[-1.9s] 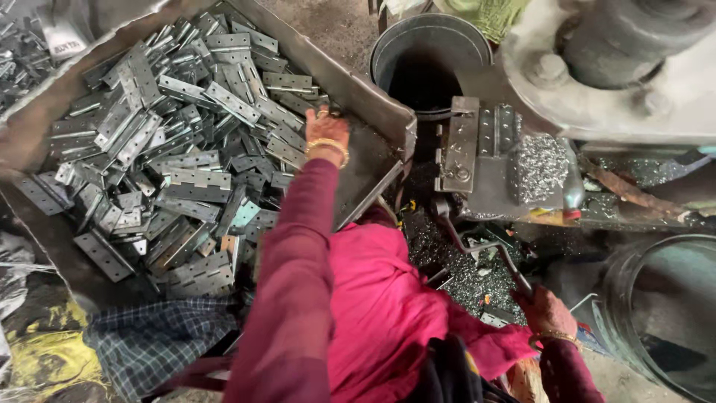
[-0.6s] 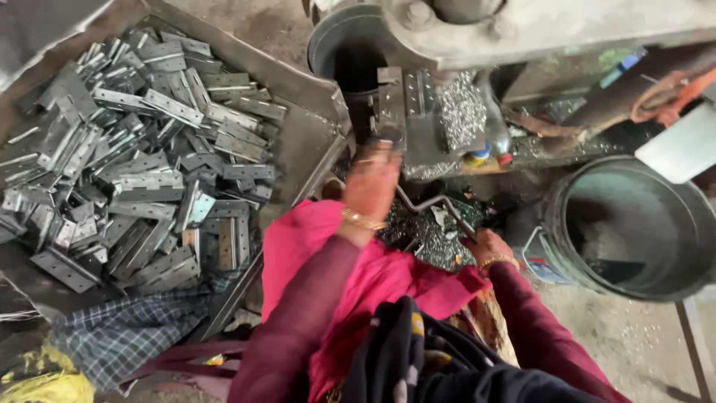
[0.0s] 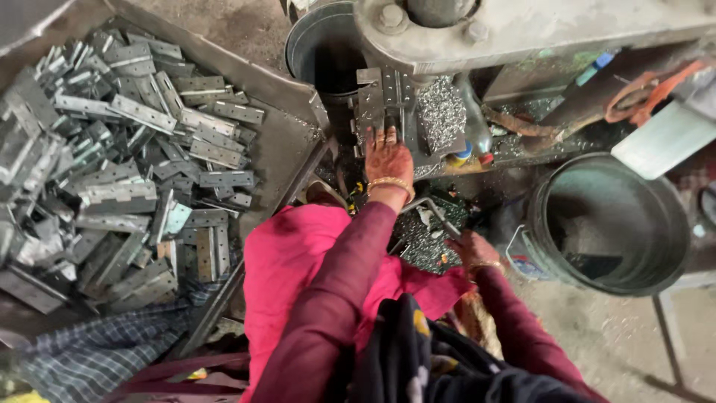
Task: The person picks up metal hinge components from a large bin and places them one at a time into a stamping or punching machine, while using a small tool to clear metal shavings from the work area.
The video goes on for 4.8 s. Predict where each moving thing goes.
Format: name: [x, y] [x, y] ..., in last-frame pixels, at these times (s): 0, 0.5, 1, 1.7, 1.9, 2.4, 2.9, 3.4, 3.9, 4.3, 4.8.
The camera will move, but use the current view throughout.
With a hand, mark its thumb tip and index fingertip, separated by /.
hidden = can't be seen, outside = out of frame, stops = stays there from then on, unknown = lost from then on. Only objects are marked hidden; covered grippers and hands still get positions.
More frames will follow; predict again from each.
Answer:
steel hinge with holes: [393, 119] [395, 112] [389, 111] [393, 107] [409, 145] [395, 137] [391, 128] [386, 115] [379, 117] [369, 105] hidden
left hand: [407, 149]/[403, 139] [406, 146]/[400, 136] [396, 147]/[395, 134] [406, 140]/[399, 122] [408, 195]/[401, 164] [403, 165]/[401, 169] [406, 158]/[399, 157] [396, 145]/[392, 144] [397, 149]/[395, 139] [396, 130]/[389, 125] [373, 130]/[367, 119]
right hand: [445, 241]/[462, 242] [445, 244]/[463, 247] [453, 244]/[471, 244] [447, 250]/[461, 248] [448, 230]/[468, 224] [447, 232]/[466, 224] [444, 241]/[460, 239] [435, 239]/[453, 243] [440, 243]/[458, 244] [440, 232]/[458, 233] [452, 241]/[469, 240]

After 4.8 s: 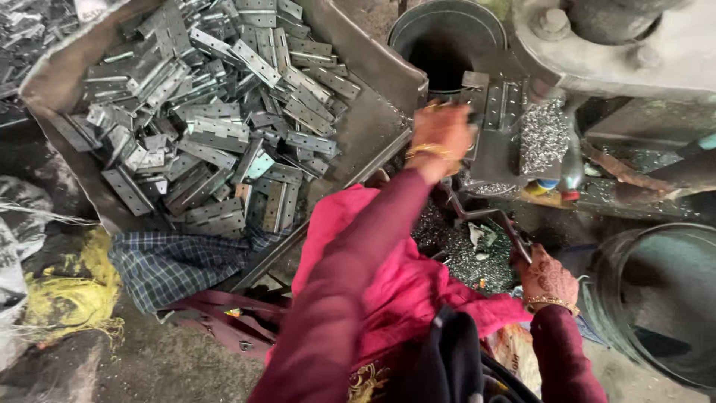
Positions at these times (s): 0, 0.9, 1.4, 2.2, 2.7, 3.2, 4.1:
bent metal lever handle: [498, 214] [526, 185] [516, 197] [505, 210] [510, 206] [503, 209] [499, 219]
steel hinge with holes: [308, 118] [447, 167] [492, 159] [491, 139] [496, 137] [498, 123] [493, 111]
left hand: [471, 128]/[469, 115] [443, 178]/[438, 158] [480, 149]/[482, 131] [493, 170]/[487, 162] [491, 175]/[484, 171] [492, 166]/[489, 163] [491, 151]/[497, 137]
right hand: [511, 264]/[529, 269] [446, 208]/[473, 168] [525, 193]/[560, 161] [518, 254]/[536, 254] [523, 245]/[540, 249] [506, 252]/[521, 257] [503, 266]/[517, 270]

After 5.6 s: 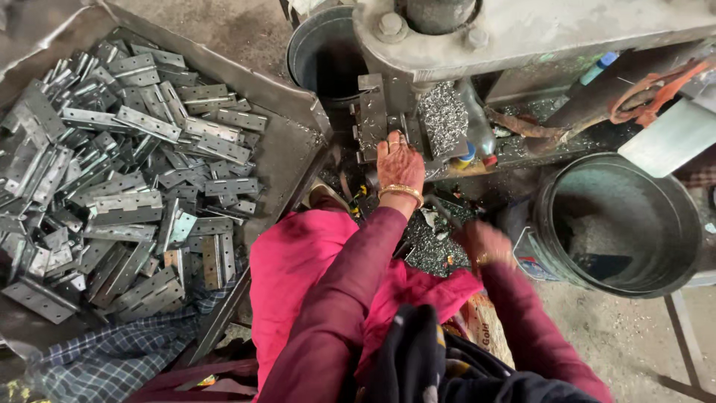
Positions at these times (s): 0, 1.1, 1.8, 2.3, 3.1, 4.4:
bent metal lever handle: [432, 200] [432, 197] [439, 211] [447, 220] [437, 184] [434, 201]
steel hinge with holes: [399, 130] [377, 111] hidden hidden hidden hidden
steel hinge with holes: [242, 122] [242, 122] [232, 132] [246, 160] [410, 210] [398, 128]
left hand: [413, 162]/[408, 163] [401, 141]/[396, 137] [245, 137]/[245, 121] [276, 173]/[283, 161] [405, 201]/[407, 200] [408, 155]/[406, 151]
right hand: [453, 238]/[467, 240] [459, 235]/[476, 236] [459, 249]/[477, 248] [460, 256]/[479, 249] [419, 219]/[414, 203] [456, 239]/[475, 242]

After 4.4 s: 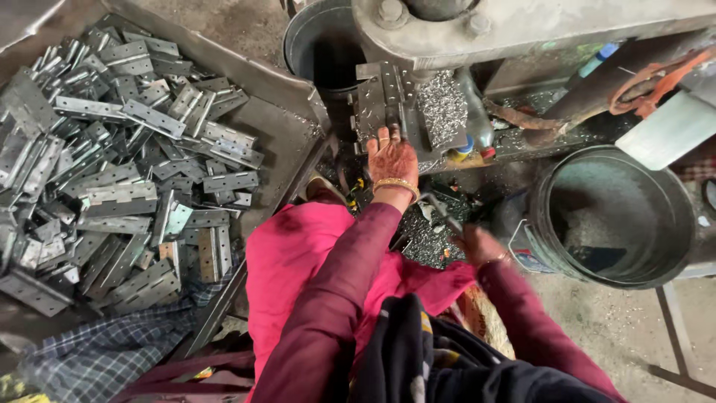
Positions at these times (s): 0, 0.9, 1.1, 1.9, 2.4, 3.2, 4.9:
bent metal lever handle: [428, 196] [430, 200] [427, 191] [434, 203] [431, 188] [428, 190] [437, 210]
steel hinge with holes: [395, 120] [397, 102] [395, 97] [399, 115] [399, 121] [395, 112] hidden
left hand: [404, 148]/[401, 144] [403, 136]/[402, 125] [401, 125]/[400, 112] [424, 137]/[412, 127] [412, 152]/[405, 150] [406, 150]/[402, 148] [243, 152]/[238, 139]
right hand: [449, 234]/[467, 237] [442, 242]/[457, 242] [454, 240]/[472, 239] [445, 231]/[463, 226] [455, 222]/[471, 217] [451, 230]/[472, 230] [456, 243]/[471, 248]

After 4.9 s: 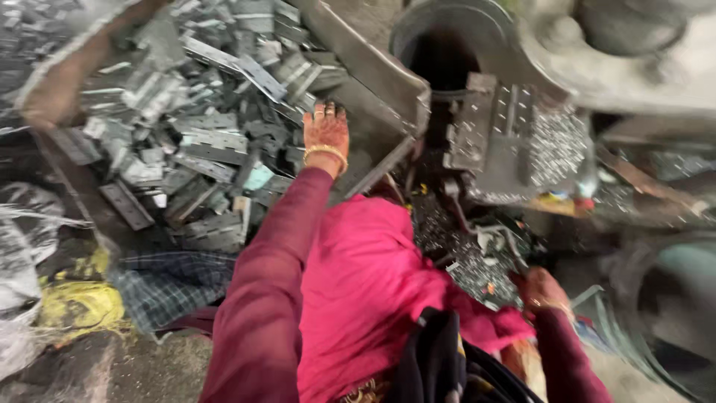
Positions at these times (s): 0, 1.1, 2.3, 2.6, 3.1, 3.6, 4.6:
bent metal lever handle: [503, 231] [517, 200] [503, 224] [502, 217] stops
steel hinge with holes: [317, 116] [482, 210] [501, 148] [509, 130] [511, 130] [506, 126] [506, 104]
left hand: [324, 123]/[323, 109] [457, 200]/[460, 182] [493, 175]/[487, 171] [497, 165]/[491, 160] [495, 163]/[489, 161] [495, 164]/[491, 156] [492, 145]/[493, 132]
right hand: [514, 270]/[528, 280] [465, 234]/[471, 204] [517, 265]/[532, 267] [513, 264]/[529, 269] [521, 259]/[539, 258] [518, 259]/[538, 264] [519, 252]/[539, 259]

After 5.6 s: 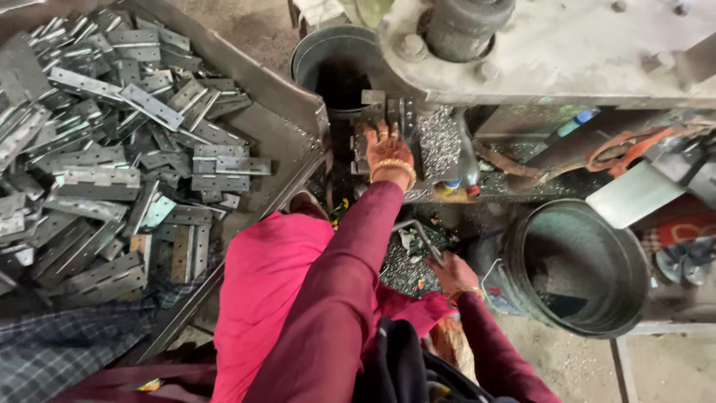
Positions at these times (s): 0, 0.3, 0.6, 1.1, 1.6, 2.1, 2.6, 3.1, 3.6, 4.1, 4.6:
steel hinge with holes: [397, 118] [405, 144] [408, 160] [401, 162] [397, 158] [392, 143] [383, 134] [373, 135] [368, 135] [357, 129] hidden
left hand: [403, 151]/[400, 138] [401, 179]/[396, 158] [416, 179]/[421, 167] [399, 189]/[394, 188] [401, 185]/[395, 178] [395, 181]/[391, 172] [397, 169]/[393, 157] [392, 171]/[389, 159] [389, 170]/[386, 163] [380, 161]/[379, 147] [265, 171]/[267, 166]
right hand: [427, 262]/[443, 265] [437, 259]/[455, 248] [437, 255]/[455, 243] [442, 247]/[457, 240] [436, 258]/[452, 255] [434, 265]/[452, 271] [427, 262]/[445, 265] [422, 262]/[438, 264] [424, 267]/[440, 268] [429, 271]/[445, 274] [430, 275]/[443, 276]

